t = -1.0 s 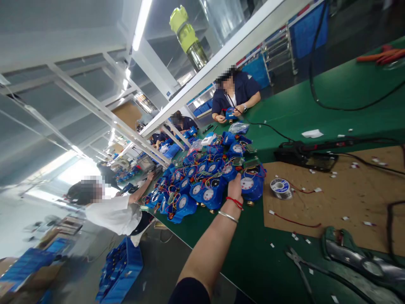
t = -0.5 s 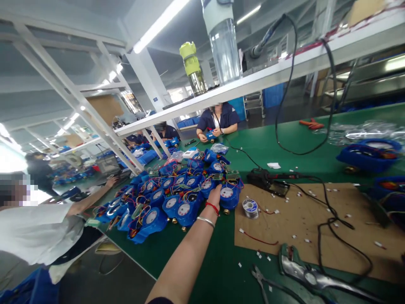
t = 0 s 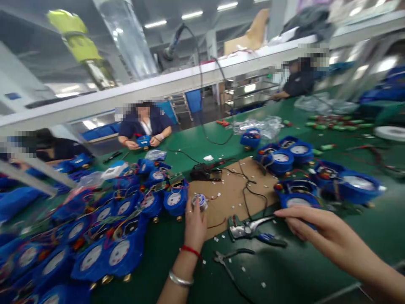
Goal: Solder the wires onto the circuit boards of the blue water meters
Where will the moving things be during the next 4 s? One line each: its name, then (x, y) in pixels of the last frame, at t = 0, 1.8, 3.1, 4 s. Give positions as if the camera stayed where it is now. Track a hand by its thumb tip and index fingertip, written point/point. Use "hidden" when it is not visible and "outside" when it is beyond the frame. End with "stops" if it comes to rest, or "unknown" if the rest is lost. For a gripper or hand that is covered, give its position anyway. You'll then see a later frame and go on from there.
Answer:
blue water meter: (299, 198) (260, 244) (180, 261) (190, 237)
green circuit board: hidden hidden (198, 238) (215, 208)
red and black wire with white connector: hidden (268, 263) outside hidden
left hand: (205, 215)/(201, 199) (246, 241)/(248, 223) (164, 264)/(172, 256) (200, 242)/(187, 228)

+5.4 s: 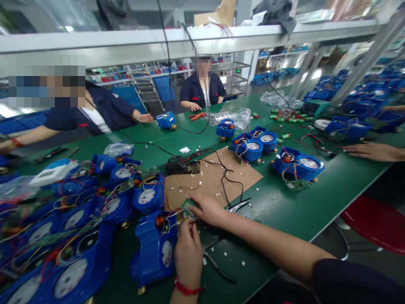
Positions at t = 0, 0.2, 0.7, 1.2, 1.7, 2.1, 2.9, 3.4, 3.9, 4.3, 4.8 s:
black soldering iron: (201, 153) (201, 153) (200, 155) (240, 200) (241, 199) (240, 200) (240, 199) (240, 198) (234, 171) (224, 167) (239, 181)
left hand: (195, 228)/(194, 221) (194, 229)/(194, 221) (190, 231)/(194, 228) (191, 229)/(195, 228) (192, 229)/(195, 228) (191, 230)/(194, 229) (190, 230)/(193, 230) (189, 231)/(193, 231) (174, 235)/(177, 223) (174, 213)/(172, 218) (173, 207)/(178, 209)
right hand: (190, 208)/(186, 196) (194, 183)/(191, 180) (190, 157)/(189, 159) (219, 203)/(221, 201) (219, 205)/(221, 205) (218, 206)/(220, 205) (219, 205)/(221, 205) (219, 203)/(222, 202) (215, 169)/(216, 167) (209, 168)/(208, 166) (223, 180)/(222, 177)

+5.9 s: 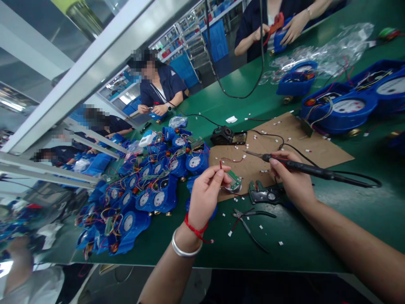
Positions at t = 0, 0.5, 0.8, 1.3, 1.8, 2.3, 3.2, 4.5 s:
black soldering iron: (299, 167) (297, 168) (294, 169) (288, 172) (281, 175) (282, 177) (280, 179) (284, 173)
red and black wire with white connector: (221, 167) (226, 192) (229, 192) (228, 188) (228, 188) (229, 189) stops
left hand: (223, 171)/(230, 169) (229, 192)/(230, 187) (229, 196)/(230, 192) (227, 192)/(228, 188) (228, 190)/(230, 190) (227, 190)/(230, 191) (227, 190)/(230, 191) (225, 195)/(225, 181)
right hand: (272, 161)/(273, 156) (270, 162)/(271, 157) (267, 164)/(268, 159) (262, 169)/(264, 163) (259, 175)/(260, 171) (259, 179)/(260, 179) (256, 182)/(256, 181) (263, 173)/(263, 171)

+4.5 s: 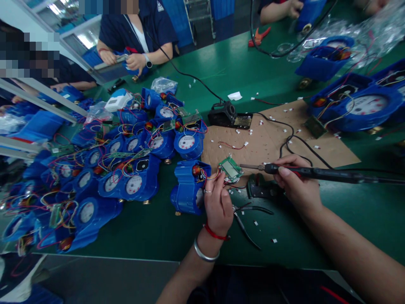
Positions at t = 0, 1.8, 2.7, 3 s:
black soldering iron: (307, 173) (302, 175) (298, 175) (298, 173)
left hand: (225, 191)/(226, 173) (228, 183)/(230, 182) unknown
right hand: (278, 169)/(277, 166) (273, 174)/(272, 173) (268, 175)/(267, 174) (268, 174)/(268, 174)

